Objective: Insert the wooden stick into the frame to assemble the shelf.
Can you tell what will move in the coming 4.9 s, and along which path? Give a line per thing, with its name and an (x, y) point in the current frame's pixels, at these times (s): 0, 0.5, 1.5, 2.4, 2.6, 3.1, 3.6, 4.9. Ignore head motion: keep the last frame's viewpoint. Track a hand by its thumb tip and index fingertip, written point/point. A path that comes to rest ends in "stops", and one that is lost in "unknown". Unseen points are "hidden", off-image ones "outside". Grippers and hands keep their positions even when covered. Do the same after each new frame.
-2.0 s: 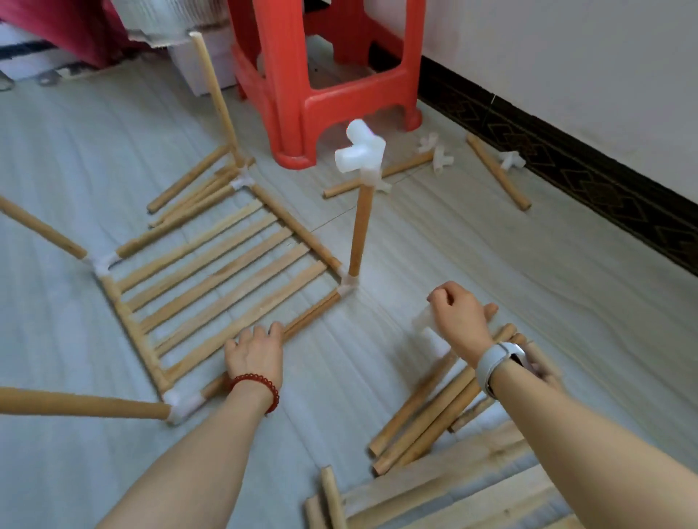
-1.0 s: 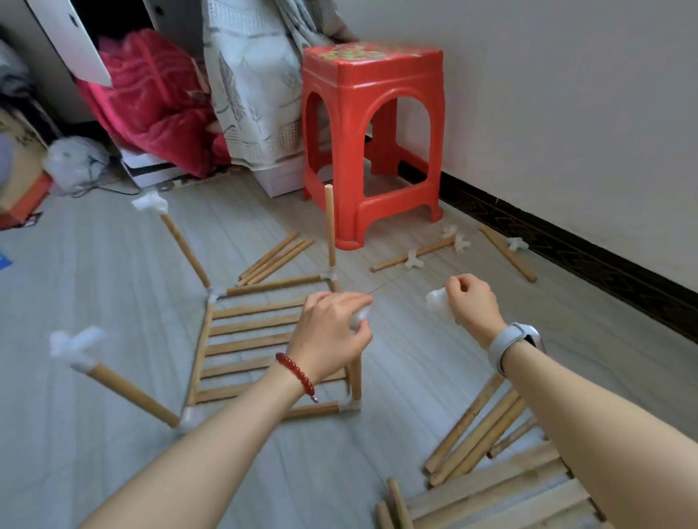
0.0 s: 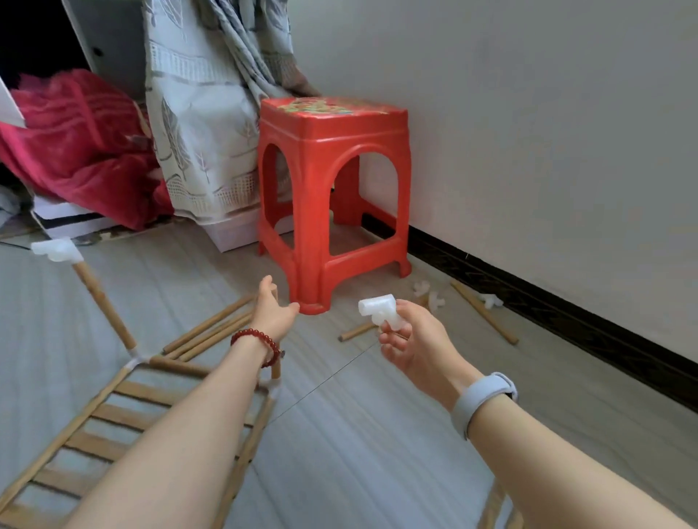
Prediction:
wooden shelf frame with upright posts: (115, 442) (245, 505) outside outside outside outside outside outside
white plastic corner connector: (381, 311) (481, 343) (543, 428) (531, 452) (532, 456) (526, 455) stops
left hand: (295, 299)/(267, 274) (426, 390)/(432, 390) (499, 463)/(503, 444) (498, 468)/(507, 453) (497, 469)/(499, 448) (491, 467)/(496, 451) (493, 463)/(497, 445) outside
right hand: (393, 312)/(385, 305) (474, 350)/(462, 328) (528, 403)/(509, 377) (516, 434)/(493, 413) (517, 416)/(497, 409) (516, 418)/(490, 399) (520, 405)/(485, 386) outside

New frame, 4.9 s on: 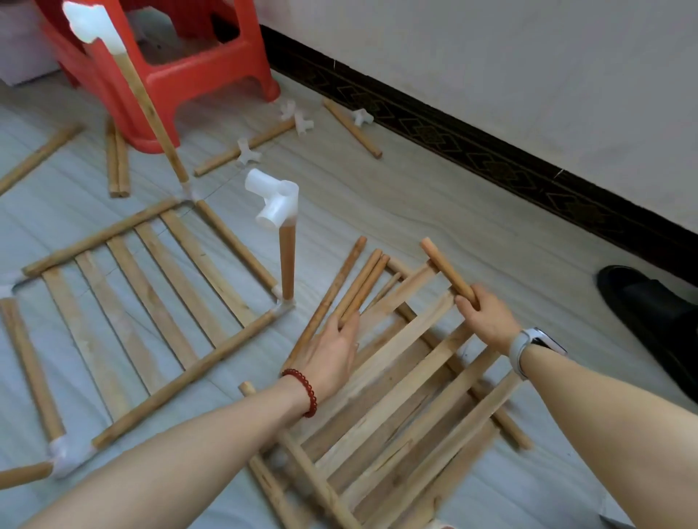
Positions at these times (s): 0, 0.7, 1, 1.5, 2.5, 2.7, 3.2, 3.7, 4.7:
slatted wooden shelf panel: (393, 398) (392, 357) hidden hidden outside hidden hidden hidden hidden
left hand: (354, 339)/(358, 311) (339, 185)/(348, 148) (187, 42)/outside outside outside outside outside outside outside
right hand: (454, 295)/(457, 301) (496, 152)/(486, 156) (432, 57)/(421, 74) outside outside outside outside outside outside

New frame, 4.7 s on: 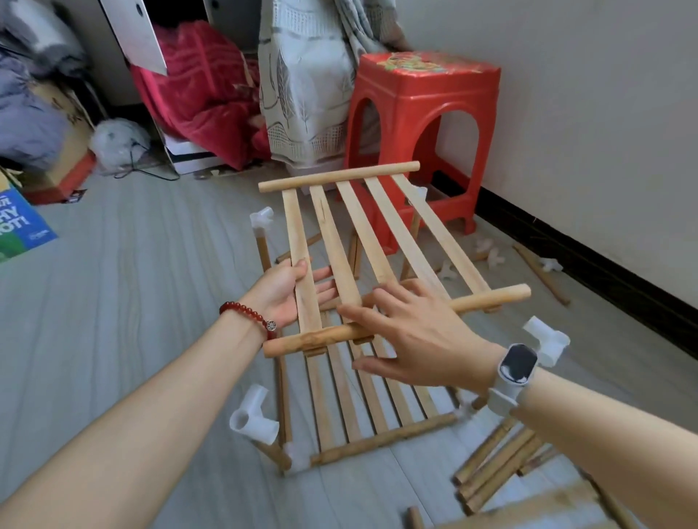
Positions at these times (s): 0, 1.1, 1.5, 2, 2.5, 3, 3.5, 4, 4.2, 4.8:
white plastic corner connector: (548, 340) (548, 340) (548, 340) (548, 340) (548, 340) (548, 340) (542, 330) (531, 339) (528, 337) (512, 342)
slatted wooden shelf panel: (371, 245) (376, 248) (364, 270) (363, 281) (353, 276) (376, 280) (383, 286) stops
left hand: (309, 265)/(313, 259) (268, 334)/(280, 344) (256, 338)/(272, 350) (253, 343)/(269, 350) (250, 345)/(266, 358) (285, 333)/(285, 332) (498, 348)/(483, 325) (508, 352)/(490, 341) (507, 348)/(489, 339) (500, 351)/(488, 321)
right hand: (354, 353)/(344, 306) (358, 355)/(350, 339) (350, 371)/(343, 350) (353, 380)/(343, 360) (332, 378)/(324, 361) (348, 391)/(339, 352) (525, 299)/(512, 295) (524, 301)/(517, 310) (515, 301)/(508, 306) (510, 303)/(503, 303)

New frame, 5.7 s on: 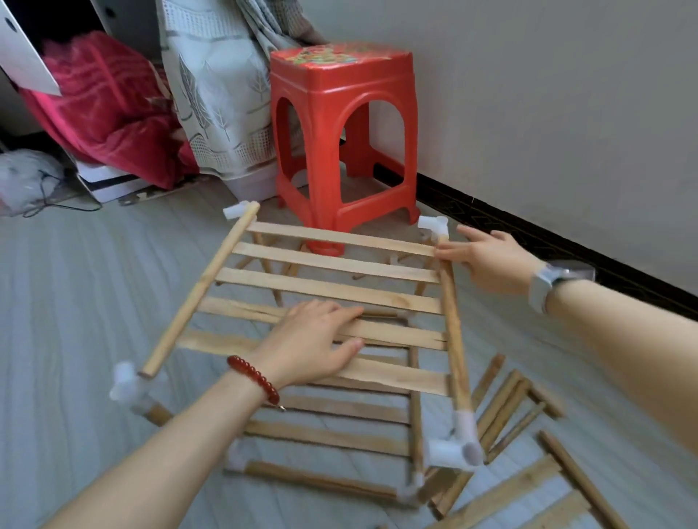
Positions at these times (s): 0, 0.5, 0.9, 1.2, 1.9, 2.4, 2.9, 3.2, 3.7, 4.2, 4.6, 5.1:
wooden shelf frame with upright posts: (333, 398) (341, 401) (336, 381) (329, 368) (329, 358) stops
white plastic corner connector: (434, 227) (418, 226) (363, 199) (268, 190) (247, 200) stops
slatted wooden shelf panel: (327, 290) (332, 299) (320, 272) (311, 257) (312, 252) (315, 270) (313, 270) (314, 271) (315, 270) (321, 267) (308, 256) (304, 267)
left hand: (369, 338)/(365, 301) (251, 328)/(246, 294) (253, 325)/(250, 312) (326, 343)/(330, 331) (364, 330)/(369, 318) (369, 363)/(375, 349) (372, 351)/(375, 342) (374, 350)/(377, 340) (375, 349)/(378, 336) (388, 350)/(395, 331) (183, 325)/(181, 301) (176, 320)/(173, 319)
right hand: (469, 262)/(430, 254) (286, 378)/(278, 321) (341, 331)/(294, 312) (417, 260)/(398, 234) (412, 325)/(408, 331) (431, 316)/(427, 322) (434, 315)/(431, 320) (434, 315)/(430, 320) (431, 315)/(428, 319) (426, 313)/(414, 310) (259, 349)/(259, 334) (223, 333)/(210, 322)

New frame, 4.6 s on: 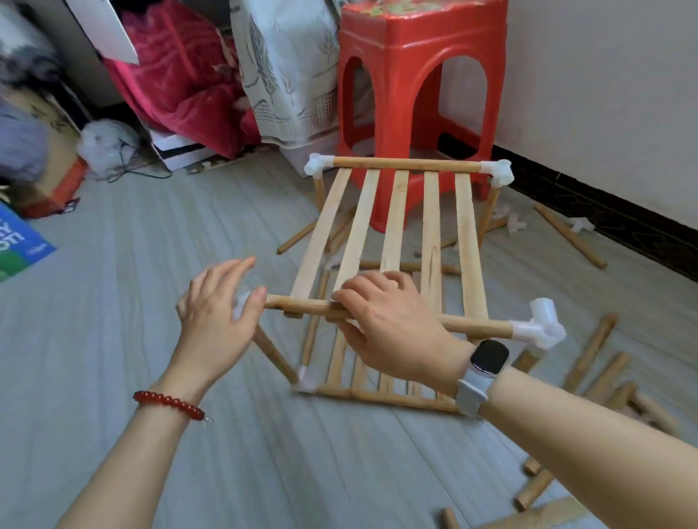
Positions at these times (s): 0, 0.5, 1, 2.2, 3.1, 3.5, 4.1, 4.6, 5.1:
wooden shelf frame with upright posts: (387, 338) (387, 338) (387, 338) (387, 338) (399, 339) (396, 330) (399, 350) (401, 341) (401, 341)
white plastic corner connector: (317, 165) (317, 165) (317, 165) (317, 165) (280, 198) (275, 228) (268, 315) (298, 320) (298, 320)
slatted wooden shelf panel: (395, 224) (395, 235) (402, 241) (405, 245) (410, 237) (425, 222) (410, 236) (417, 231) (417, 231)
round wooden stick: (598, 390) (598, 390) (598, 390) (598, 390) (598, 390) (598, 390) (598, 390) (570, 412) (593, 387)
left hand: (268, 287)/(260, 263) (257, 282)/(254, 281) (268, 278)/(272, 294) (264, 267)/(282, 296) (433, 319)/(410, 338) (420, 281)/(410, 254) (479, 310)/(434, 301) (537, 275)/(508, 240) (535, 263)/(507, 236)
right hand: (340, 318)/(337, 303) (302, 299)/(288, 286) (300, 314)/(296, 299) (298, 322)/(308, 304) (503, 305)/(468, 287) (488, 304)/(464, 263) (579, 294)/(558, 274) (573, 399)/(575, 394) (595, 365)/(608, 364)

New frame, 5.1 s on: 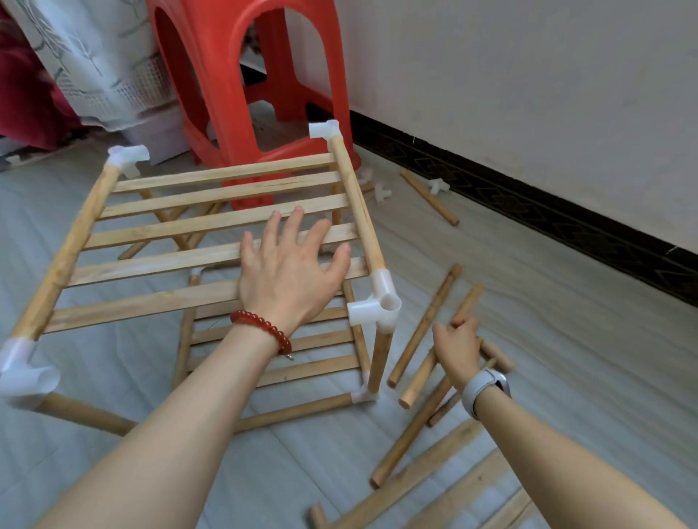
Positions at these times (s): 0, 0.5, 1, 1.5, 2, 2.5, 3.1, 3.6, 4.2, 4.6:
white plastic corner connector: (24, 373) (24, 373) (31, 370) (19, 376) (28, 375) (5, 390) stops
slatted wooden shelf panel: (218, 221) (218, 221) (218, 221) (218, 221) (218, 221) (218, 221) (220, 220) (202, 229) stops
round wooden stick: (442, 345) (340, 161) (289, 331) (272, 329) (259, 343) (236, 357) (236, 357) (236, 357) (226, 360) (219, 359)
left hand: (345, 242)/(326, 214) (231, 250)/(244, 245) (12, 337)/(47, 329) outside/(29, 326) (2, 344)/(41, 322) (112, 316)/(119, 276) (340, 256)/(389, 219) (378, 284)/(369, 273) (372, 340)/(369, 327) (369, 347)/(350, 328)
right hand: (439, 325)/(451, 320) (352, 181)/(348, 158) (193, 356)/(199, 340) (174, 356)/(180, 339) (148, 373)/(165, 363) (329, 261)/(340, 232) (375, 286)/(385, 301) (393, 272)/(390, 296) (398, 283)/(397, 312) (403, 262)/(381, 307)

